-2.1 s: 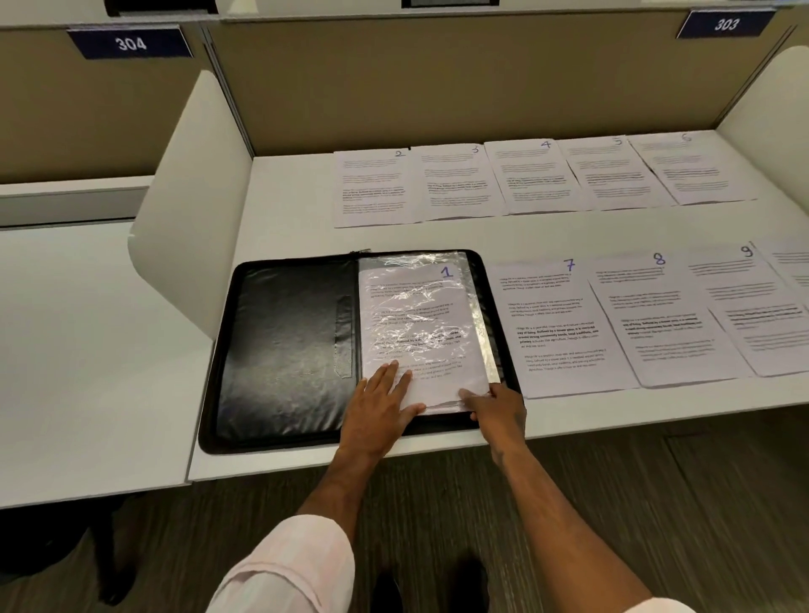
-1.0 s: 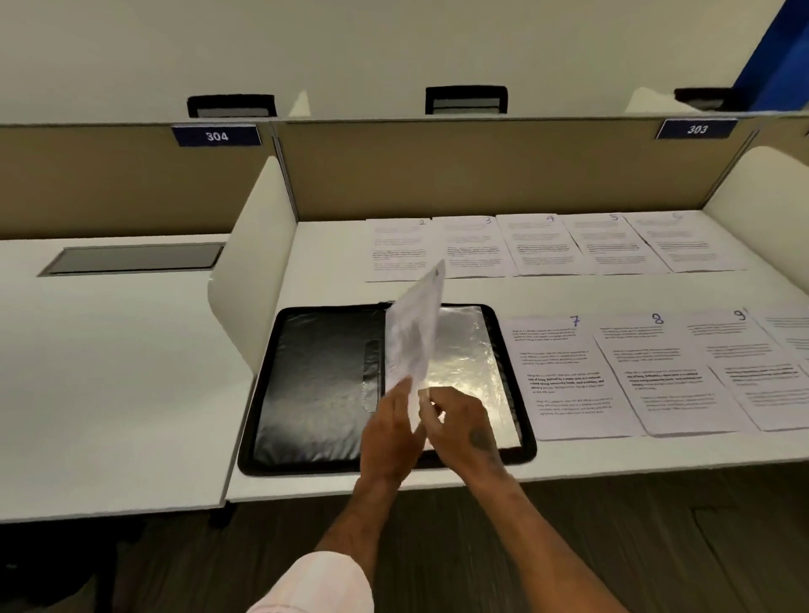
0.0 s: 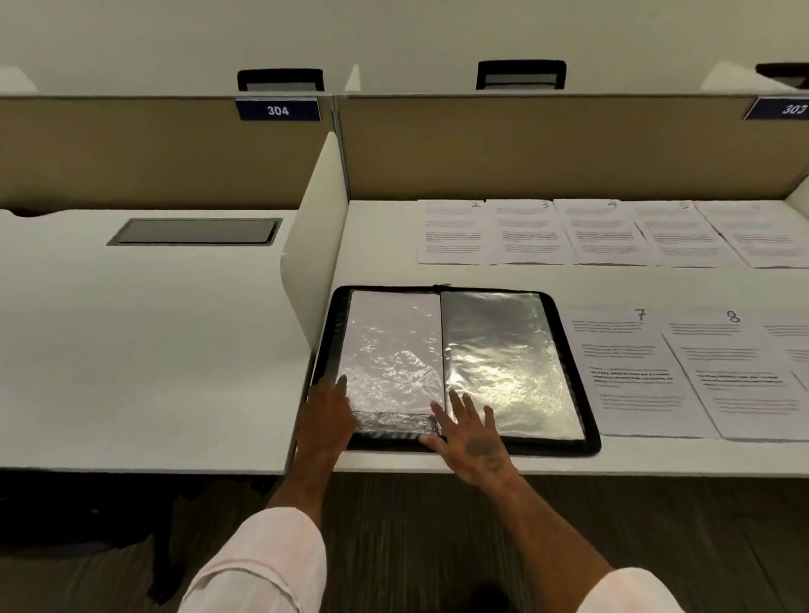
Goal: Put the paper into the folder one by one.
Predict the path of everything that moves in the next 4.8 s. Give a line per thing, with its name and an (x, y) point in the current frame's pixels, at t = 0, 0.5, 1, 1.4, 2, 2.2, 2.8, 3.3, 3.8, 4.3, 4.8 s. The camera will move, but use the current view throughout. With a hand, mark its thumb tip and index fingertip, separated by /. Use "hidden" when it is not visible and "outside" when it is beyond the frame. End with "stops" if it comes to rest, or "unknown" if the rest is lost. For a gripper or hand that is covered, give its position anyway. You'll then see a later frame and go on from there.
printed sheet numbered 2: (455, 231) (455, 231) (455, 231) (455, 231) (446, 232) (447, 233) (450, 240) (467, 242) (484, 319) (489, 377) (522, 361)
left hand: (345, 404)/(340, 377) (435, 289)/(416, 260) (450, 244)/(433, 218) (441, 227)/(422, 209) (436, 234)/(412, 223) (437, 231)/(408, 222) (433, 229)/(415, 227) (441, 236)/(438, 235) (452, 317)/(445, 312) (451, 367)/(441, 367) (521, 378)/(514, 382)
right hand: (424, 433)/(441, 427) (482, 299)/(494, 291) (484, 250)/(494, 243) (466, 228)/(476, 229) (453, 236)/(466, 238) (460, 233)/(476, 230) (471, 229)/(477, 235) (499, 233)/(501, 241) (522, 311)/(532, 312) (530, 377)/(541, 348) (514, 359)/(526, 397)

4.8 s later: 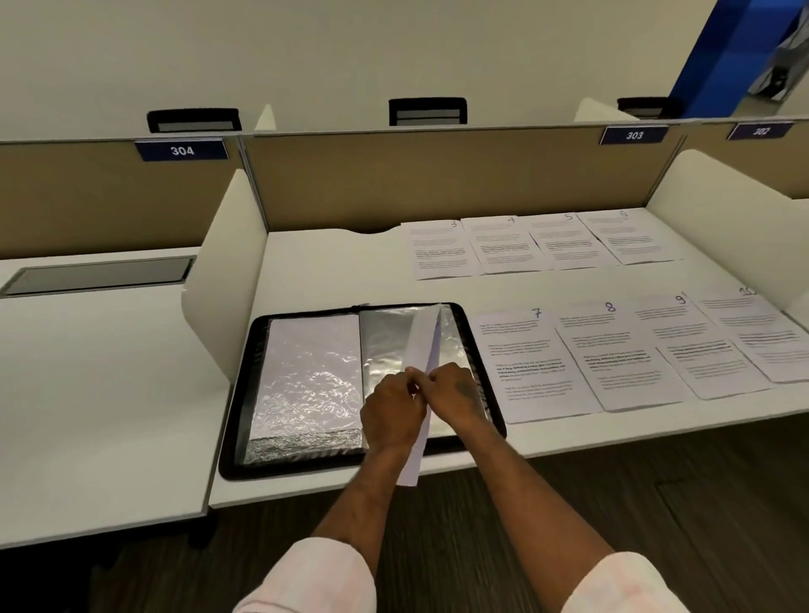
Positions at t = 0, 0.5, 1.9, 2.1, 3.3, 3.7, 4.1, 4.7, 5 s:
printed sheet numbered 2: (421, 367) (434, 403) (471, 402) (475, 399) (430, 431) (444, 445) (492, 476) (426, 488) (433, 484)
clear plastic sleeve: (404, 354) (404, 354) (411, 369) (411, 368) (421, 368) (419, 370) stops
left hand: (418, 382)/(414, 386) (418, 384)/(426, 395) (404, 419)/(396, 424) (408, 413)/(397, 424) (405, 416)/(403, 420) (388, 413)/(400, 409) (399, 406)/(403, 414) (400, 413)/(395, 419) (401, 419)/(400, 415)
right hand: (410, 366)/(425, 399) (437, 380)/(444, 387) (476, 389)/(482, 382) (479, 387)/(485, 379) (439, 449)/(428, 413) (466, 492)/(451, 459) (474, 504)/(473, 485) (416, 448)/(425, 437) (454, 443)/(450, 441)

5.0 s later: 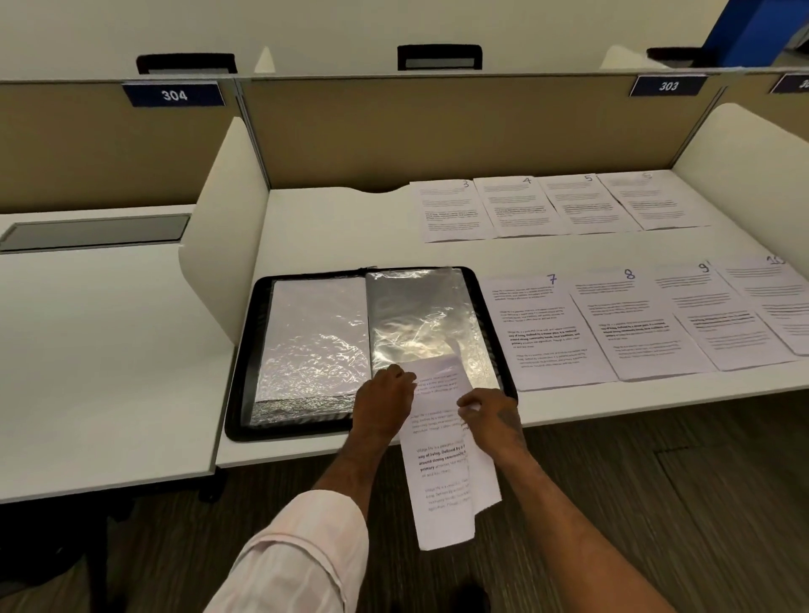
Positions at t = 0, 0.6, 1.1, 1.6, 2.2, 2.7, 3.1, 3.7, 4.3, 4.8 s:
printed sheet numbered 2: (442, 449) (429, 424) (432, 416) (428, 386) (430, 371) (420, 351) (418, 346) (419, 337) (419, 331) (418, 326)
left hand: (410, 384)/(409, 380) (405, 406)/(405, 404) (390, 416)/(393, 393) (405, 419)/(406, 389) (413, 390)/(410, 363) (415, 397)/(410, 371) (415, 394)/(411, 365) (419, 390)/(409, 361) (419, 392)/(415, 361) (413, 375)/(397, 349)
right hand: (466, 409)/(461, 407) (464, 395)/(475, 401) (467, 463)/(467, 448) (470, 421)/(469, 410) (467, 418)/(467, 410) (469, 387)/(480, 376) (467, 374)/(480, 362) (461, 381)/(477, 363) (463, 381)/(478, 365) (474, 377)/(479, 349)

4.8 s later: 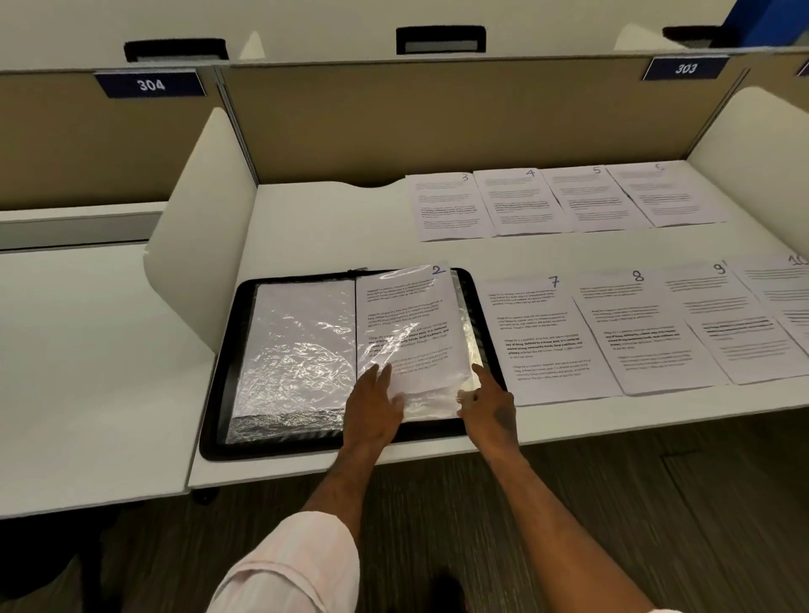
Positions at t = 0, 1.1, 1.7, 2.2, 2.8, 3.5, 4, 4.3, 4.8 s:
printed sheet numbered 2: (411, 331) (309, 343) (291, 341) stops
clear plastic sleeve: (412, 339) (309, 353) (287, 351) stops
left hand: (400, 391)/(384, 361) (243, 425)/(249, 408) (280, 373)/(260, 333) (382, 261)/(356, 216) (426, 212)/(405, 180) (441, 217)/(429, 203) (428, 215)/(407, 204) (428, 209)/(397, 214) (426, 214)/(410, 203)
right hand: (466, 393)/(471, 362) (349, 437)/(366, 390) (347, 364)/(373, 327) (431, 255)/(449, 254) (470, 199)/(472, 189) (451, 207)/(459, 211) (446, 217)/(459, 224) (451, 211)/(471, 205) (454, 221)/(473, 214)

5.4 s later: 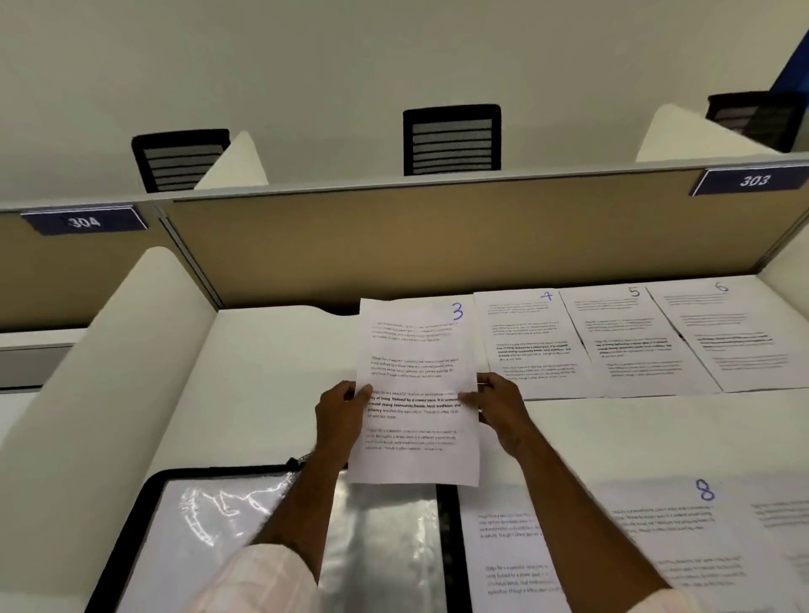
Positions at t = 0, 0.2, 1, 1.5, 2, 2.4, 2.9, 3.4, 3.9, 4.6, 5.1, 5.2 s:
printed sheet numbered 3: (416, 392) (409, 420) (337, 580) outside outside outside outside outside outside outside outside outside
left hand: (367, 386)/(368, 399) (354, 421)/(353, 434) (265, 579)/(256, 587) outside outside outside outside outside outside outside outside outside
right hand: (458, 397)/(464, 384) (453, 411)/(462, 419) (393, 584)/(402, 550) outside outside outside outside outside outside outside outside outside

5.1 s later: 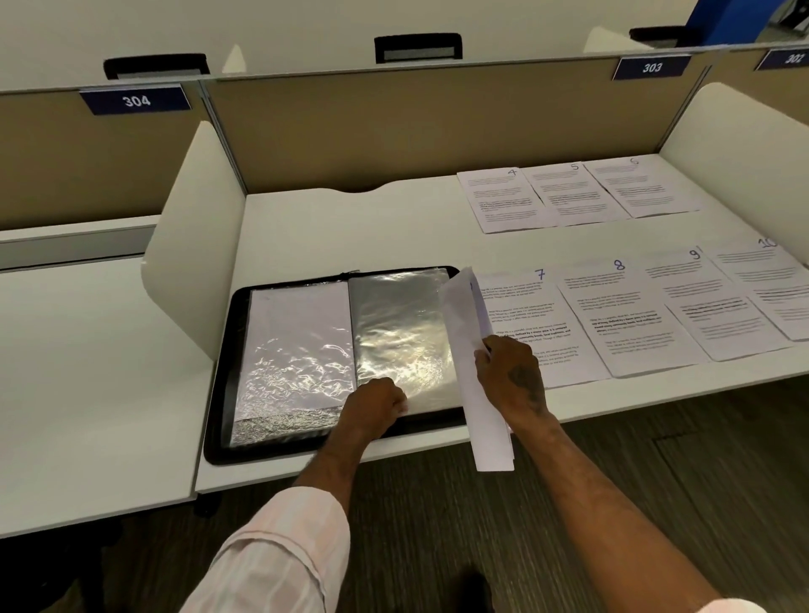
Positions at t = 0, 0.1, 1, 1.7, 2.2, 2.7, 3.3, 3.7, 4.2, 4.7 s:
printed sheet numbered 3: (477, 369) (477, 369) (476, 368) (470, 385) (427, 423) (479, 470) (439, 470) (428, 484) (423, 470) (424, 452)
left hand: (404, 403)/(404, 401) (401, 397)/(402, 401) (410, 400)/(399, 403) (403, 398)/(403, 402) (384, 388)/(390, 387) (394, 385)/(393, 393) (396, 395)/(394, 396) (403, 390)/(393, 398) (423, 381)/(418, 381) (431, 394)/(428, 393)
right hand: (480, 344)/(484, 345) (481, 343)/(486, 344) (482, 348)/(486, 338) (474, 370)/(477, 354) (457, 481)/(438, 444) (474, 507)/(468, 481) (415, 461)/(419, 449) (435, 427)/(435, 407) (443, 427)/(438, 412) (448, 410)/(449, 411)

